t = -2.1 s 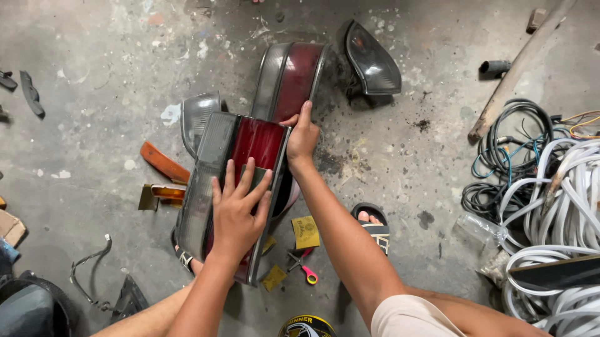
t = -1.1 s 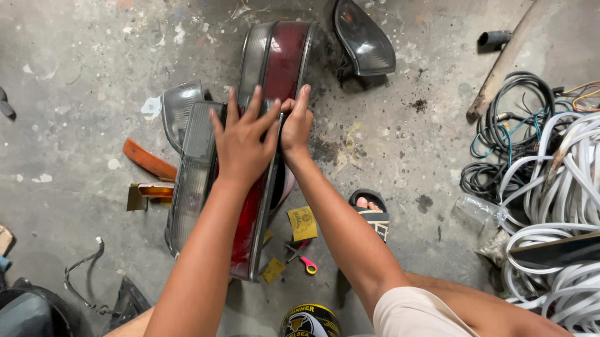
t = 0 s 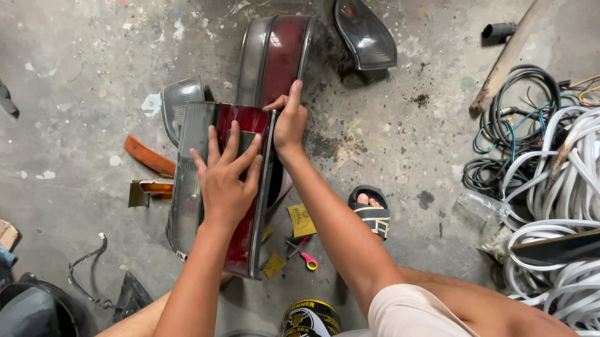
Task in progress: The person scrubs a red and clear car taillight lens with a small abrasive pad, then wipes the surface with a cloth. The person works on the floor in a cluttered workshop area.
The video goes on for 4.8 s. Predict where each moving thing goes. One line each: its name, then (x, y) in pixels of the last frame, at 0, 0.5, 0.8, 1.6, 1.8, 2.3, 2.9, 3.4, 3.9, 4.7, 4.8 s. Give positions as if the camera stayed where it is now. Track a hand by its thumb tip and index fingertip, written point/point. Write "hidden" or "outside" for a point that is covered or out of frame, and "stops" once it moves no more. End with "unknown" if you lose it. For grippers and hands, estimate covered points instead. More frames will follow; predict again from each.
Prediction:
small dark abrasive pad: (243, 146) (253, 107) (246, 172) (241, 185) (254, 126) (242, 193) (244, 168) (256, 118) (237, 210) (242, 189) (239, 212)
left hand: (258, 156)/(262, 136) (269, 116)/(271, 99) (259, 185)/(258, 165) (257, 192)/(254, 171) (267, 137)/(265, 117) (254, 203)/(252, 183) (258, 181)/(257, 158) (271, 133)/(271, 111) (251, 225)/(247, 202) (255, 208)/(256, 182) (251, 229)/(249, 205)

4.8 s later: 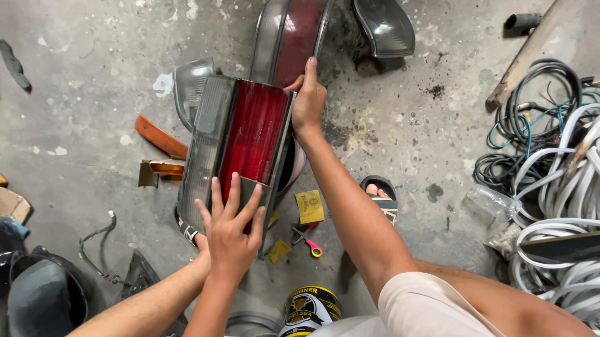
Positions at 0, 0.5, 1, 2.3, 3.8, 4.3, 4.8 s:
small dark abrasive pad: (251, 193) (260, 140) (257, 148) (247, 182) (246, 149) (237, 170) (229, 186)
left hand: (262, 210)/(261, 187) (274, 158)/(274, 131) (270, 163)/(270, 138) (260, 198)/(260, 176) (260, 164)/(259, 142) (250, 186)/(250, 164) (243, 202)/(241, 179)
right hand: (313, 60)/(288, 95) (312, 57)/(290, 92) (307, 54)/(290, 88) (312, 55)/(294, 89) (309, 54)/(297, 88) (308, 55)/(299, 89) (304, 55)/(294, 91)

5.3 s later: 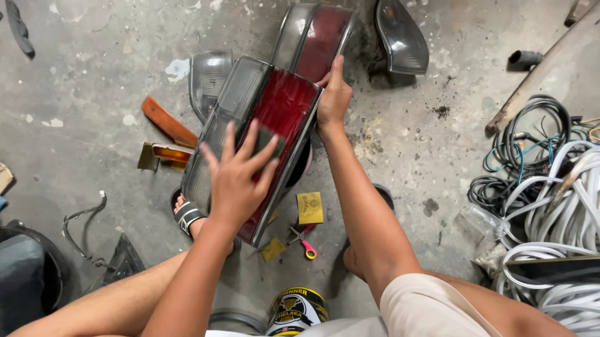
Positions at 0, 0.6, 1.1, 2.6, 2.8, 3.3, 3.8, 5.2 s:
small dark abrasive pad: (265, 144) (269, 138) (288, 105) (247, 160) (241, 181) (244, 166) (267, 105) (283, 84)
left hand: (277, 163)/(281, 139) (281, 157)/(285, 134) (298, 123)/(303, 102) (261, 179)/(262, 156) (253, 197)/(256, 176) (256, 188)/(259, 163) (276, 122)/(281, 101) (292, 98)/(296, 78)
right hand: (338, 58)/(320, 90) (339, 58)/(321, 90) (339, 58)/(321, 89) (333, 59)/(318, 91) (336, 60)/(321, 92) (331, 59)/(320, 91) (330, 58)/(321, 92) (322, 60)/(307, 88)

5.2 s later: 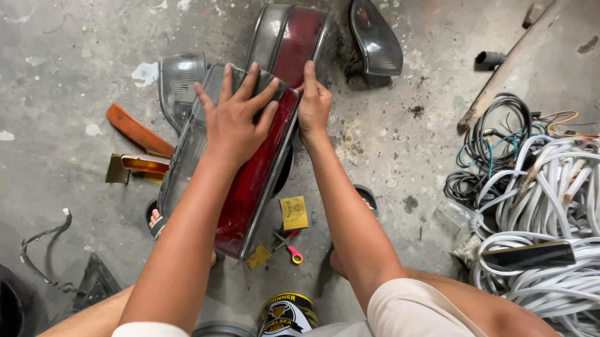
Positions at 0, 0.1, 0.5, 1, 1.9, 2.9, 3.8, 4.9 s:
red and clear rectangular taillight: (230, 161) (228, 164) (229, 164) (231, 164) (229, 167) (225, 175) (222, 178) (225, 172)
small dark abrasive pad: (265, 89) (256, 106) (249, 128) (238, 167) (283, 92) (284, 98) hidden (259, 78)
left hand: (276, 104)/(279, 83) (265, 124)/(269, 102) (260, 146)/(265, 124) (245, 184)/(252, 161) (294, 106)/(297, 84) (274, 137)/(263, 97) (266, 194)/(215, 130) (269, 197)/(215, 129)
right hand: (304, 64)/(290, 93) (299, 64)/(285, 95) (300, 67)/(287, 97) (308, 65)/(288, 94) (314, 68)/(293, 97) (283, 89)/(281, 87) (274, 105)/(259, 83) (251, 107)/(272, 68)

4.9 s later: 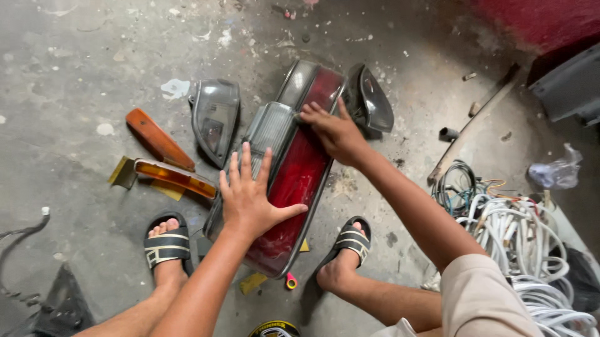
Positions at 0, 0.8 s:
right hand: (299, 138)/(314, 112) (304, 164)/(289, 153)

